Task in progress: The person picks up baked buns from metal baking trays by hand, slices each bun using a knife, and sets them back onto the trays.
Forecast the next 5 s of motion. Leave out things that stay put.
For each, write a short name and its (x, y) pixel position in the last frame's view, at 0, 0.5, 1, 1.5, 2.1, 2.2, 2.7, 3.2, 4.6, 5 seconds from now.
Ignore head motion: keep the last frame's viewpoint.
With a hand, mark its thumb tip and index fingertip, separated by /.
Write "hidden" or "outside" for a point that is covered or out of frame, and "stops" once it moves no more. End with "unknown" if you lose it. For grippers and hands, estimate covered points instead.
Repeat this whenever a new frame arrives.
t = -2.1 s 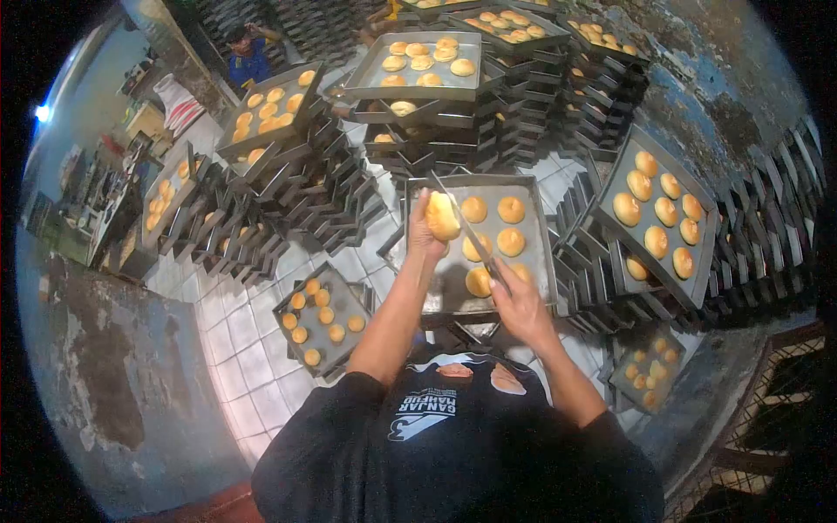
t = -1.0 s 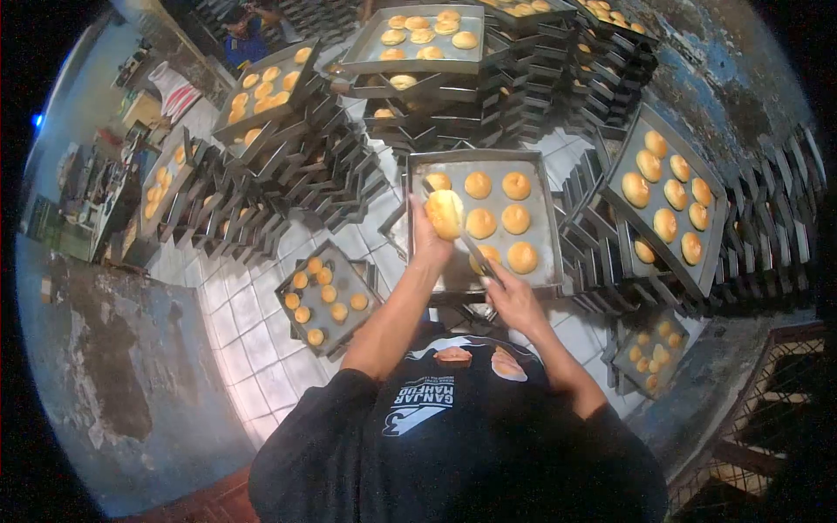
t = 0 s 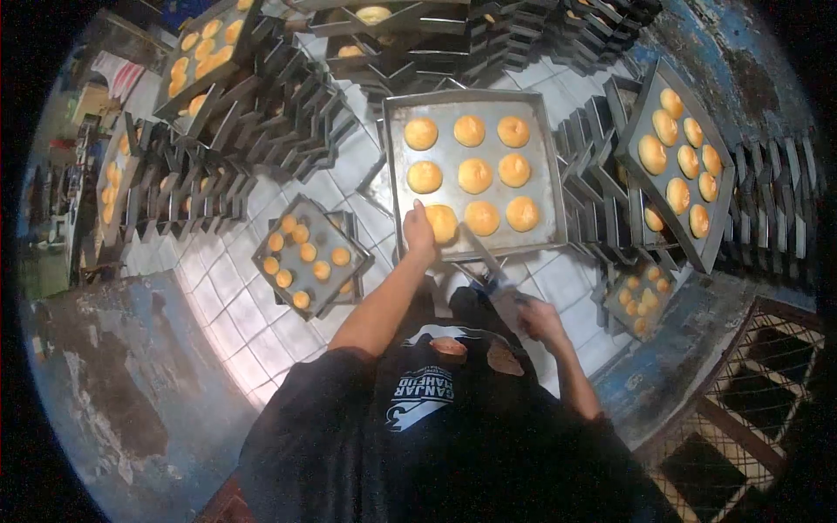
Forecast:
long knife with black handle: (488, 259) (517, 257) (489, 194) (479, 218) (462, 194) (468, 203) (476, 214) (473, 213) (499, 240) (513, 240)
round golden bun: (424, 177) (428, 174) (427, 161) (421, 154) (429, 162) (426, 161) (449, 189) (458, 193) (432, 187) (432, 185)
left hand: (415, 201)/(429, 207) (438, 172)/(412, 173) (398, 155)/(421, 143) (382, 136)/(410, 133) (399, 136)/(424, 137) (395, 136)/(422, 138) (426, 153)/(444, 153) (424, 162)/(451, 162) (415, 165)/(420, 175) (430, 124)/(407, 130)
right hand: (520, 305)/(515, 298) (528, 305)/(526, 295) (516, 258)/(512, 233) (515, 284)/(515, 252) (497, 256)/(502, 223) (502, 271)/(505, 240) (507, 277)/(507, 247) (504, 269)/(503, 240) (518, 281)/(514, 283) (524, 286)/(522, 276)

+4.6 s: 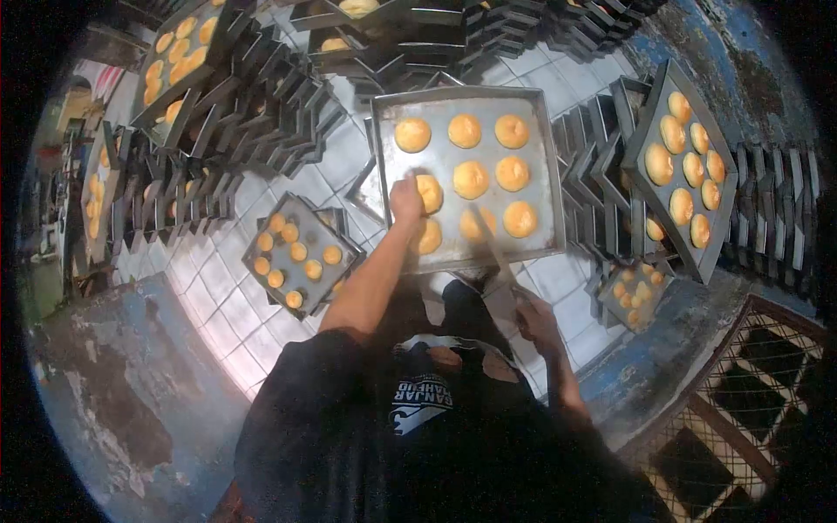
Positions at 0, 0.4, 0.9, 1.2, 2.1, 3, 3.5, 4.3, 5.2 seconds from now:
long knife with black handle: (497, 256) (511, 253) (504, 178) (479, 227) (469, 236) (469, 243) (460, 210) (506, 242) (504, 207)
round golden bun: (412, 135) (416, 132) (424, 138) (406, 150) (444, 195) (444, 200) (434, 180) (405, 132) (405, 132)
round golden bun: (471, 179) (471, 179) (471, 179) (471, 179) (471, 179) (471, 179) (471, 179) (471, 179) (436, 154)
left hand: (407, 172)/(412, 181) (422, 125)/(397, 131) (393, 131)/(417, 122) (362, 133)/(400, 133) (407, 162)/(440, 173) (401, 170)/(445, 180) (399, 159)/(436, 162) (437, 120)/(427, 122) (395, 141)/(426, 134)
right hand: (516, 300)/(511, 301) (522, 303)/(520, 290) (528, 260)/(526, 231) (516, 297)/(518, 262) (499, 311)/(504, 274) (497, 299)/(504, 264) (482, 262)/(484, 233) (515, 298)/(513, 282) (530, 280)/(532, 248)

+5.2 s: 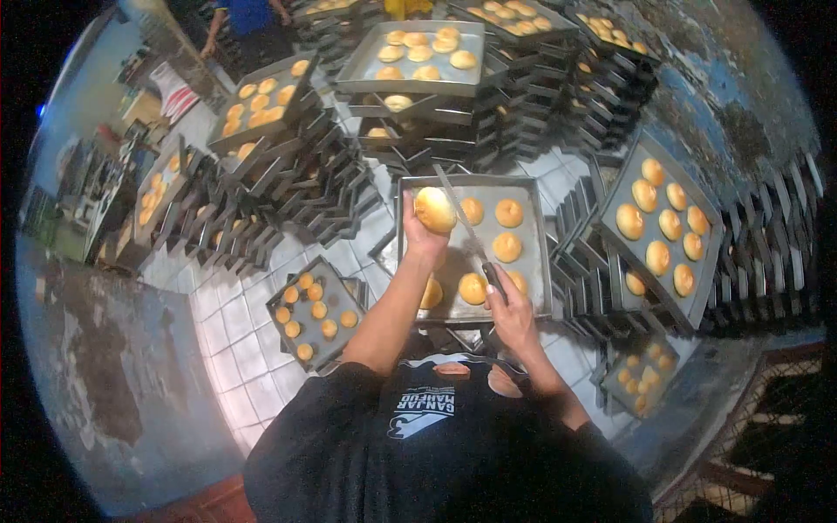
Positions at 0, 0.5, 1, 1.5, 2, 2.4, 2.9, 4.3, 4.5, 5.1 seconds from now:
long knife with black handle: (472, 234) (456, 257) (442, 261) (439, 256) (445, 248) (452, 234) (457, 233) (464, 256) (467, 264) (517, 318)
round golden bun: (435, 209) (417, 204) (417, 210) (415, 209) (430, 217) (438, 220) (453, 235) (448, 238) (452, 243) (468, 249)
left hand: (406, 192)/(428, 191) (388, 180)/(409, 188) (387, 184)/(410, 192) (388, 184)/(409, 191) (405, 187)/(423, 198) (411, 186)/(434, 196) (430, 199)/(447, 211) (426, 213)/(454, 217) (428, 218)/(457, 220) (460, 217)/(461, 228)
right hand: (492, 291)/(497, 270) (482, 316)/(485, 291) (464, 318)/(469, 292) (459, 317)/(465, 292) (461, 301)/(468, 277) (471, 300)/(477, 275) (476, 287)/(480, 266) (476, 294)/(479, 276) (479, 302)/(480, 293) (520, 359)/(519, 350)

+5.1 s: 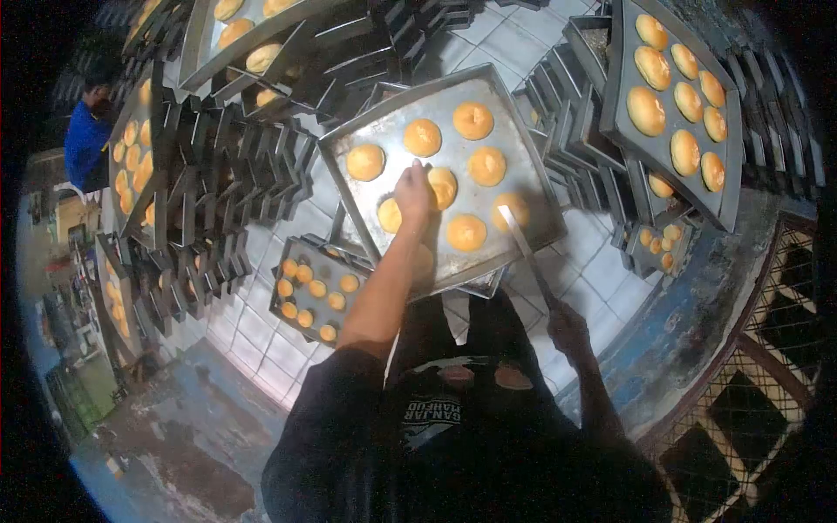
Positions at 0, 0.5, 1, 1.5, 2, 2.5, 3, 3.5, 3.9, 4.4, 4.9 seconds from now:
long knife with black handle: (530, 261) (525, 250) (412, 284) (384, 330) (348, 302) (387, 296) (441, 291) (432, 231) (433, 212) (476, 225) (550, 249)
round golden bun: (421, 137) (437, 152) (350, 204) (312, 246) (338, 232) (337, 213) (381, 212) (409, 195) (405, 178) (405, 144) (400, 141)
left hand: (412, 161)/(419, 169) (448, 151)/(423, 133) (304, 223)/(328, 196) (263, 264)/(287, 250) (285, 244)/(310, 231) (294, 220)/(317, 210) (333, 210)/(361, 205) (361, 186)/(395, 174) (362, 165)/(391, 155) (387, 122)/(394, 125) (499, 126)/(468, 112)
right hand: (547, 315)/(543, 300) (547, 308)/(544, 293) (482, 342)/(476, 302) (463, 366)/(451, 339) (434, 350)/(422, 316) (457, 341)/(450, 307) (490, 334)/(486, 298) (474, 280)/(470, 244) (465, 256)/(461, 232) (508, 279)/(504, 262) (563, 301)/(562, 281)

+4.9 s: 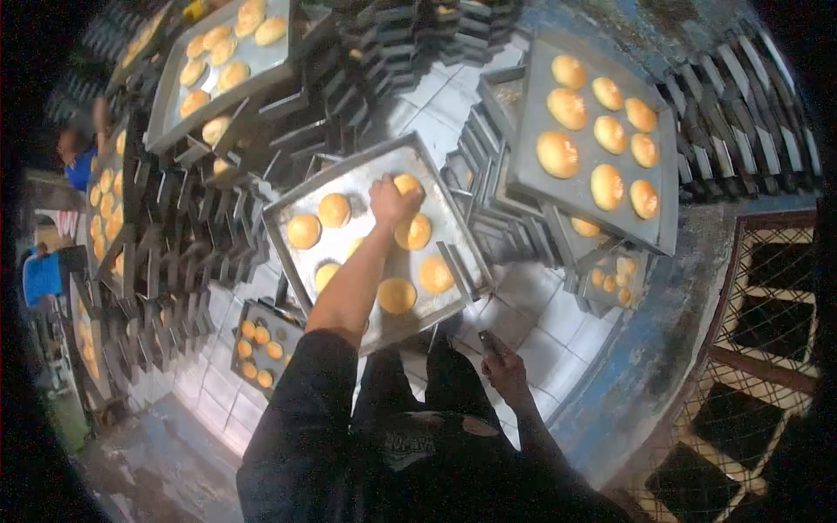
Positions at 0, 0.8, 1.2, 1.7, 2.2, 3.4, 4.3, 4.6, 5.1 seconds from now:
long knife with black handle: (469, 303) (331, 334) (313, 347) (313, 344) (320, 322) (379, 276) (480, 294) (474, 283) (351, 320)
round golden bun: (405, 191) (275, 275) (267, 276) (280, 273) (322, 278) (349, 232) (394, 174) stops
round golden bun: (413, 231) (413, 231) (413, 231) (413, 231) (413, 231) (413, 231) (413, 230) (424, 248) (297, 265)
left hand: (418, 191)/(392, 180) (233, 272)/(256, 266) (223, 274)/(244, 268) (232, 270)/(256, 266) (263, 274)/(299, 261) (308, 231)/(339, 217) (410, 217)/(393, 218) (435, 255)/(413, 237) (257, 268)/(282, 247)
right hand: (486, 352)/(486, 333) (393, 385)/(386, 353) (383, 396)/(372, 369) (370, 392)/(361, 359) (371, 374)/(367, 339) (415, 325)/(411, 303) (499, 346)/(495, 328) (495, 339)/(494, 320) (399, 372)/(395, 340)

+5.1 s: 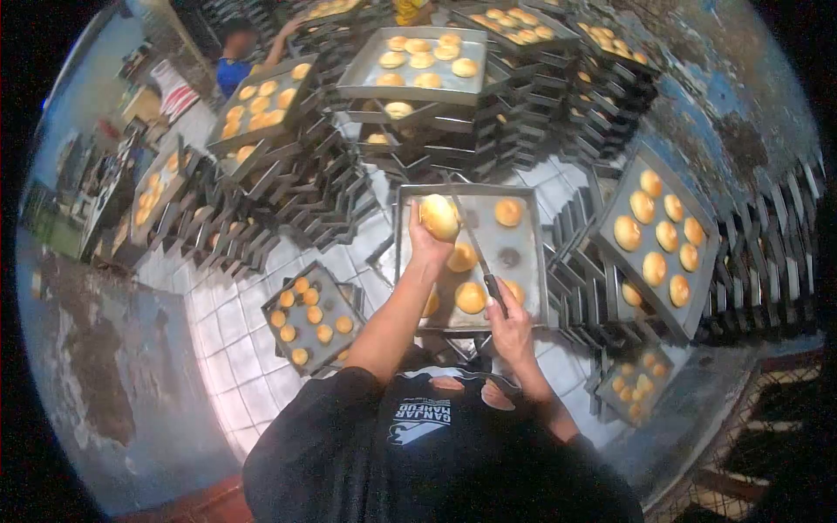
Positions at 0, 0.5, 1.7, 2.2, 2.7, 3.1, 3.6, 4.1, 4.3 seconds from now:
long knife with black handle: (479, 252) (446, 259) (469, 247) (471, 262) (485, 268) (500, 254) (552, 334) (549, 311) (526, 268)
round golden bun: (439, 217) (418, 213) (453, 235) (449, 230) (465, 234) (492, 248) (512, 245) stops
round golden bun: (511, 294) (511, 294) (511, 294) (511, 294) (511, 294) (511, 294) (511, 294) (516, 307) (494, 264)
left hand: (413, 201)/(438, 199) (395, 193)/(416, 195) (443, 206)/(452, 212) (437, 203)/(452, 209) (446, 212)/(469, 215) (472, 238)/(493, 242) (507, 251)/(501, 261) (522, 313)/(518, 289) (483, 247)/(492, 246)
right hand: (492, 303)/(497, 283) (468, 312)/(473, 289) (485, 298)/(487, 278) (484, 310)/(488, 289) (494, 310)/(499, 293) (506, 283)/(508, 271) (545, 374)/(546, 364) (549, 347)/(549, 336) (531, 322)/(531, 308)

